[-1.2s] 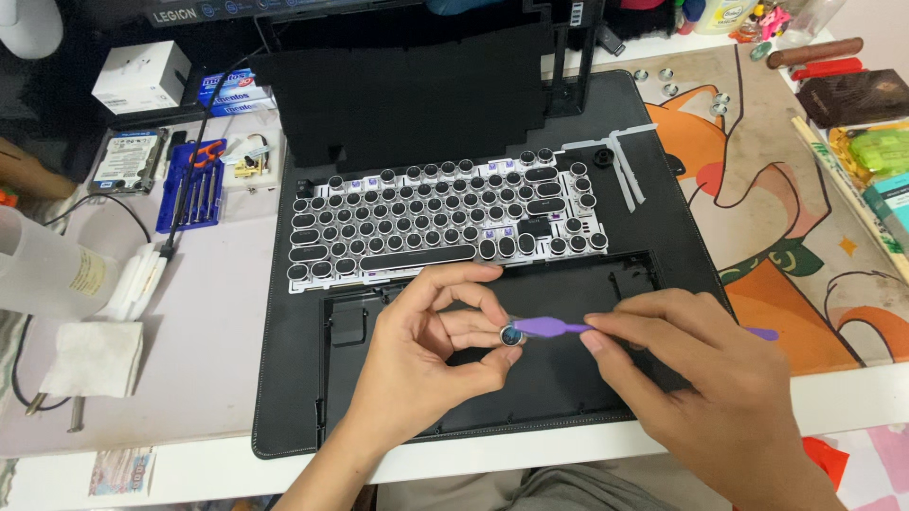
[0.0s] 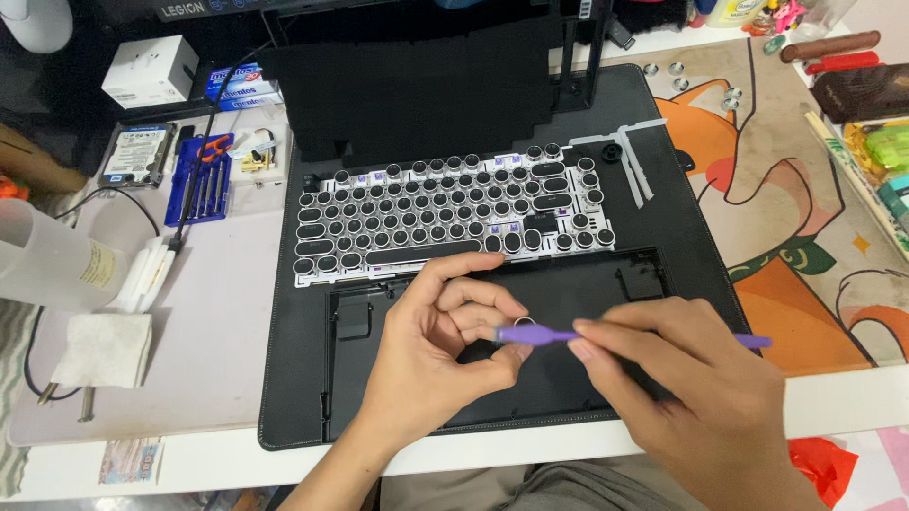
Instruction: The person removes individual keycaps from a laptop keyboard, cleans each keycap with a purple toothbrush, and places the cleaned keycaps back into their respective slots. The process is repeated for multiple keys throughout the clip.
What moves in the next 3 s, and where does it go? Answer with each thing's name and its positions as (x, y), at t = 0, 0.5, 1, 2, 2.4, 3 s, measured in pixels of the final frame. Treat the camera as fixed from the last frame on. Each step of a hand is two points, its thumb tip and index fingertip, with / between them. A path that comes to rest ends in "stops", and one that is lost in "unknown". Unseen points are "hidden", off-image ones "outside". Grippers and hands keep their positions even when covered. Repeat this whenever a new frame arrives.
purple toothbrush: (625, 338) (629, 327) (647, 321) (627, 315) (638, 298) (673, 288)
round black keycap with chrome rim: (523, 328) (518, 326) (513, 325) (516, 328) (522, 310) (468, 218)
left hand: (526, 357)/(500, 264) (523, 348)/(498, 262) (517, 346)/(507, 273) (518, 349)/(497, 259) (504, 317)/(519, 295) (457, 226)/(465, 203)
right hand: (582, 336)/(582, 330) (590, 330)/(592, 316) (599, 324)/(599, 315) (580, 321)/(581, 313) (616, 298)/(620, 288) (661, 291)/(660, 279)

